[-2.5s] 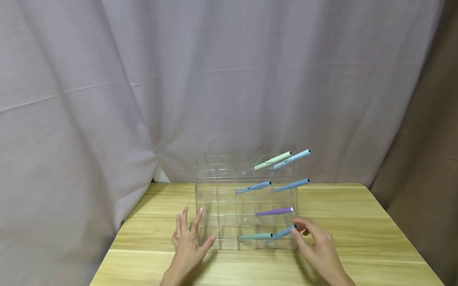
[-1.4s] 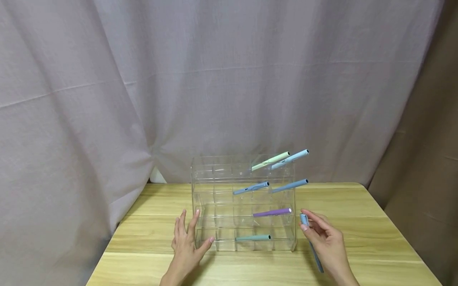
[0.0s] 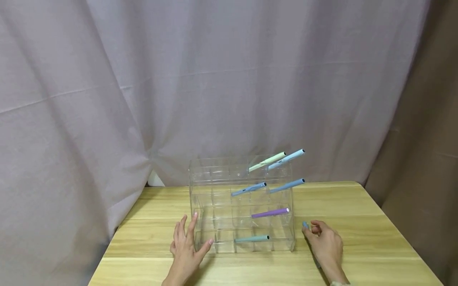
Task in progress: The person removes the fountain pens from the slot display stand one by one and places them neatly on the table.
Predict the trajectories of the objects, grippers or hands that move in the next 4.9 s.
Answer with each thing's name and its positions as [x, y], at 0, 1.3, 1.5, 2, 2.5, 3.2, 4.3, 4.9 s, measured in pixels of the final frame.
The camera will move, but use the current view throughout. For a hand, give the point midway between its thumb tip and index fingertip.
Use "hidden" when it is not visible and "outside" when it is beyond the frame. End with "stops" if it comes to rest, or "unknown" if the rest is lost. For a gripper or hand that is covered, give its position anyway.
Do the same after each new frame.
purple fountain pen: [270, 213] [271, 209] [279, 208] [302, 213] [320, 226] [320, 244] hidden hidden
right hand: [314, 223] [284, 202] [294, 201] [313, 195] [323, 203] [319, 222] [315, 189] [295, 177]

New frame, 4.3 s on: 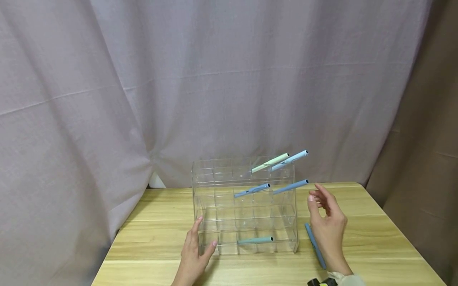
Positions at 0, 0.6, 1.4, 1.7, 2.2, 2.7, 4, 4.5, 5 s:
blue fountain pen: [291, 187] [285, 184] [292, 179] [303, 182] [315, 192] [324, 207] [329, 242] stops
right hand: [319, 190] [299, 178] [306, 174] [316, 174] [325, 187] [330, 200] [334, 227] stops

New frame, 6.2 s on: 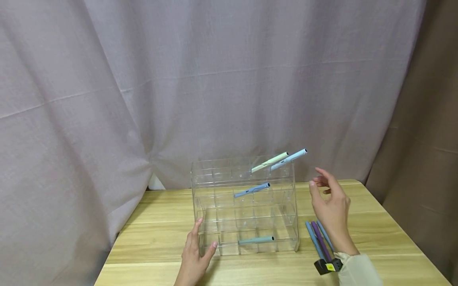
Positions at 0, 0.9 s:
right hand: [320, 175] [301, 150]

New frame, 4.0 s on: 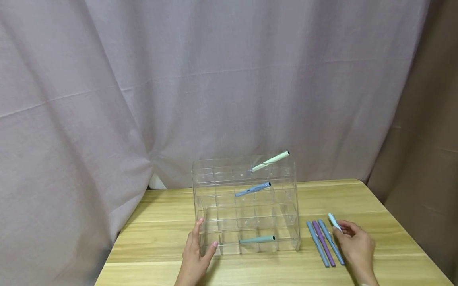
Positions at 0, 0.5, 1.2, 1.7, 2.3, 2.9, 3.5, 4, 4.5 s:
sage green fountain pen: [258, 239] [258, 239] [258, 239] [258, 239] [253, 237] [259, 232] [309, 241] [340, 239] [346, 235]
right hand: [343, 223] [343, 226] [315, 229] [277, 234] [264, 232] [269, 221] [318, 215] [344, 224] [350, 222]

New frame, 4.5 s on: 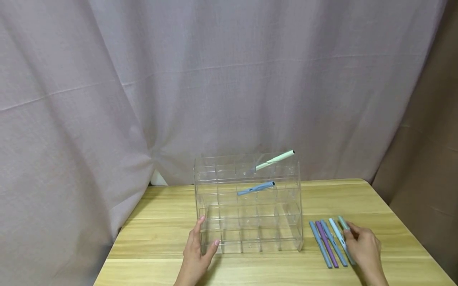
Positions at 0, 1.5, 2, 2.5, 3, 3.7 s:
blue fountain pen: [256, 188] [256, 188] [256, 188] [254, 186] [254, 184] [249, 182]
right hand: [354, 223] [323, 192] [287, 186] [276, 181] [274, 179] [263, 173]

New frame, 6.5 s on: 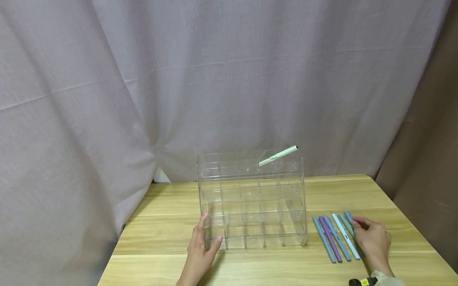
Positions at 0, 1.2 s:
right hand: [360, 218] [306, 152]

